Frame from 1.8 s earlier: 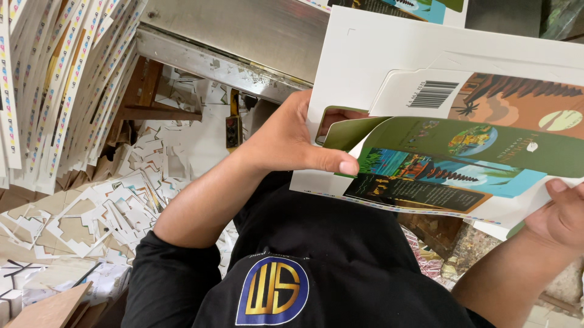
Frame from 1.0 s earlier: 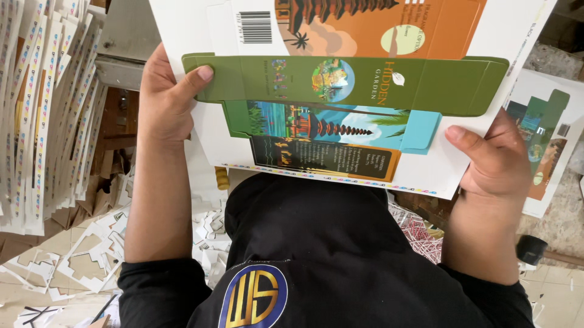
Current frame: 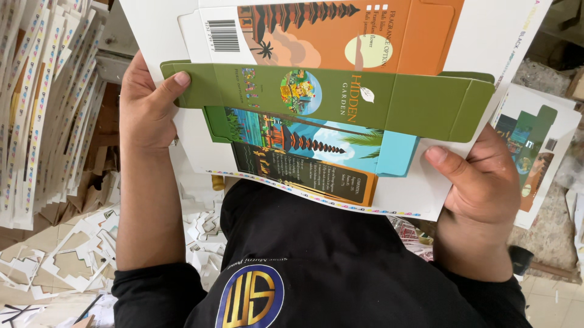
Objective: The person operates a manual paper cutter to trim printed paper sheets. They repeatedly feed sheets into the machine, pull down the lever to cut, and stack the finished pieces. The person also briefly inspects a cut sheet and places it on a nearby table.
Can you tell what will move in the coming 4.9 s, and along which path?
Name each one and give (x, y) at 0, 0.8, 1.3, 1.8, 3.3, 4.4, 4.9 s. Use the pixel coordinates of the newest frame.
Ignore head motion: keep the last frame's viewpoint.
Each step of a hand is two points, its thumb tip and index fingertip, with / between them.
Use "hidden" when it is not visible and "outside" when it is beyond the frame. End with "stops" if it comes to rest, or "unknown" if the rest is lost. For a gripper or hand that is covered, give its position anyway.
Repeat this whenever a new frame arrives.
printed carton sheet: (324, 93) outside (25, 140) (25, 140) hidden hidden hidden
stack of printed sheets: (534, 153) (534, 153) (534, 153) (534, 153) outside (542, 206) outside
left hand: (185, 80)/(178, 50) outside (16, 147)/outside (403, 143)/(416, 118) (479, 153)/(488, 135) (465, 144)/(450, 120) (505, 163)/(498, 153)
right hand: (434, 158)/(436, 122) (351, 90)/(336, 82) (340, 121)/(339, 106) (466, 186)/(475, 176) (480, 206)/(468, 215) (451, 230)/(441, 235) (469, 249)/(448, 239)

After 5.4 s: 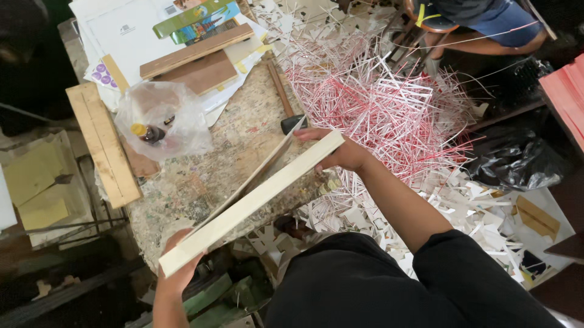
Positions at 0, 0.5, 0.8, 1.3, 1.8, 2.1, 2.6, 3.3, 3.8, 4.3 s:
stack of printed sheets: (254, 200) (244, 205) (231, 196) (220, 209) (219, 210) (220, 221) (230, 215) (220, 210) (214, 209) (208, 207)
left hand: (205, 255)/(195, 232) (216, 253)/(204, 238) (207, 249)/(186, 233) (193, 253)/(144, 248) (161, 261)/(154, 251) (179, 264)/(157, 246) (202, 253)/(177, 250) (153, 230)/(121, 245) (226, 249)/(229, 262) (226, 243)/(226, 257)
right hand: (316, 176)/(302, 143) (303, 189)/(288, 128) (292, 177)/(286, 152) (296, 181)/(293, 144) (303, 156)/(296, 141) (293, 176)/(284, 144) (294, 194)/(297, 173) (244, 175)/(258, 167) (259, 166)/(264, 164) (245, 161)/(260, 153)

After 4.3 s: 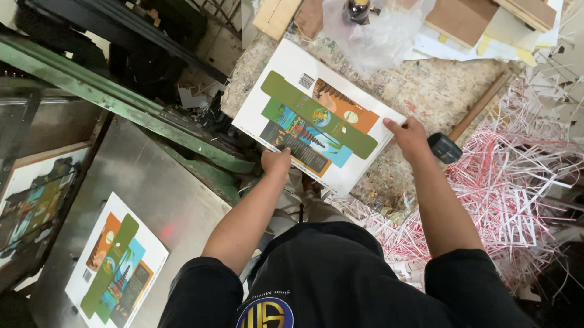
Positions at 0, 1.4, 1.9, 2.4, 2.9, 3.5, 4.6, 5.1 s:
stack of printed sheets: (318, 117) (307, 121) (303, 117) (292, 118) (277, 119) (168, 261) stops
left hand: (289, 150)/(276, 156) (274, 149)/(260, 156) (271, 149)/(256, 154) (266, 146)/(244, 156) (210, 223)/(186, 216) outside outside/(291, 322) outside
right hand: (380, 120)/(395, 128) (374, 120)/(402, 127) (372, 120)/(402, 125) (353, 122)/(393, 99) (338, 129)/(371, 101) (222, 247)/(206, 215) outside (129, 262)/(95, 235)

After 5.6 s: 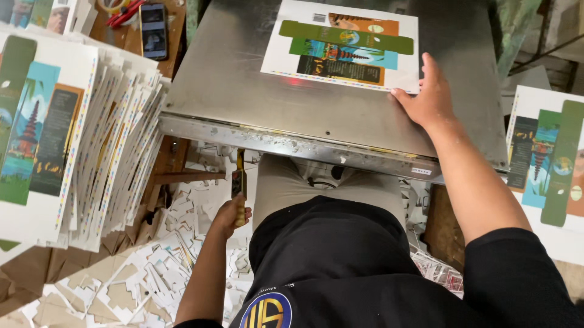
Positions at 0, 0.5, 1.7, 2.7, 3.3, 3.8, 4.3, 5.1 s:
printed carton sheet: (342, 46) (342, 46) hidden (345, 43) (249, 122) (63, 130) (58, 138) (58, 138)
printed carton sheet: hidden hidden hidden (557, 104) (349, 25) hidden hidden (320, 141)
printed carton sheet: hidden hidden hidden hidden hidden hidden (554, 168) (346, 58)
left hand: (244, 197)/(247, 203) (237, 186)/(251, 203) (278, 175)/(265, 163) (334, 101)/(323, 65) (192, 178)/(217, 158) (57, 194)/(29, 188) (254, 137)/(236, 110) (305, 186)/(299, 154)
right hand: (396, 96)/(430, 59) (349, 173)/(345, 126) (491, 215)/(508, 218) outside (422, 57)/(414, 42) (504, 188)/(527, 208) (510, 209)/(505, 213) (400, 119)/(402, 106)

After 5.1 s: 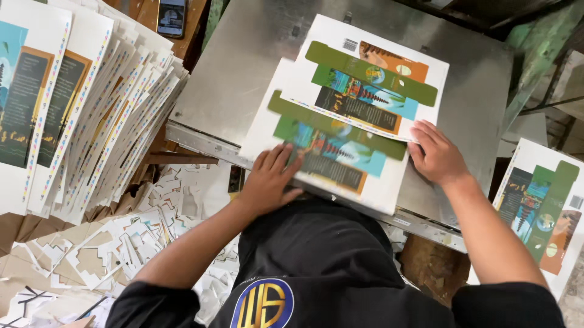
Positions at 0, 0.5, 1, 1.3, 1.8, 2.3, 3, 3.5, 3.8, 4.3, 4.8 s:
printed carton sheet: (324, 150) (92, 60) (21, 99) (21, 99) (21, 99) (21, 99) hidden hidden hidden hidden hidden
printed carton sheet: (370, 77) hidden hidden hidden (372, 49) (286, 142) (87, 74) (15, 71) (33, 97) (33, 97) hidden
printed carton sheet: hidden hidden hidden (540, 219) (522, 125) (365, 61) hidden hidden hidden (332, 138) (90, 58)
printed carton sheet: hidden hidden hidden hidden hidden hidden hidden (535, 221) outside (370, 77) hidden
left hand: (303, 196)/(303, 164) (30, 136)/(28, 107) (169, 132)/(129, 109) (302, 142)/(294, 110) (358, 107)/(351, 72) (232, 189)/(253, 172) (25, 145)/outside (36, 137)/(4, 125) (218, 104)/(186, 74) (308, 185)/(309, 151) (45, 146)/(30, 118)
right hand: (409, 147)/(413, 134) (475, 106)/(502, 86) (477, 196)/(492, 205) (509, 251)/(507, 262) (534, 233)/(542, 217) (413, 125)/(417, 105) (479, 231)/(492, 260) (495, 249)/(489, 250) (561, 271)/(554, 277) (414, 145)/(417, 132) (486, 119)/(512, 98)

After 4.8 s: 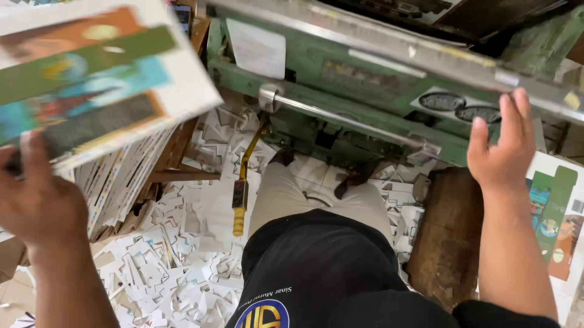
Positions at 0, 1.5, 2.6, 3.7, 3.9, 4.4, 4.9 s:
printed carton sheet: (96, 82) (40, 138) hidden hidden hidden hidden hidden
printed carton sheet: hidden (305, 76) (46, 125) (46, 125) (46, 125) hidden hidden
printed carton sheet: hidden (401, 96) hidden (316, 125) (310, 155) (50, 91) (48, 131)
printed carton sheet: hidden hidden (546, 226) (377, 100) (357, 81) hidden hidden
left hand: (51, 167)/(38, 141) (338, 160)/(331, 120) (123, 147)/(84, 136) (331, 182)/(325, 140) (269, 197)/(280, 181) (33, 178)/(26, 163) (231, 148)/(208, 119)
right hand: (481, 126)/(503, 105) (450, 179)/(453, 164) (475, 250)/(489, 270) (431, 169)/(433, 153) (405, 143)/(409, 129) (478, 161)/(496, 147) (486, 255)/(493, 261)

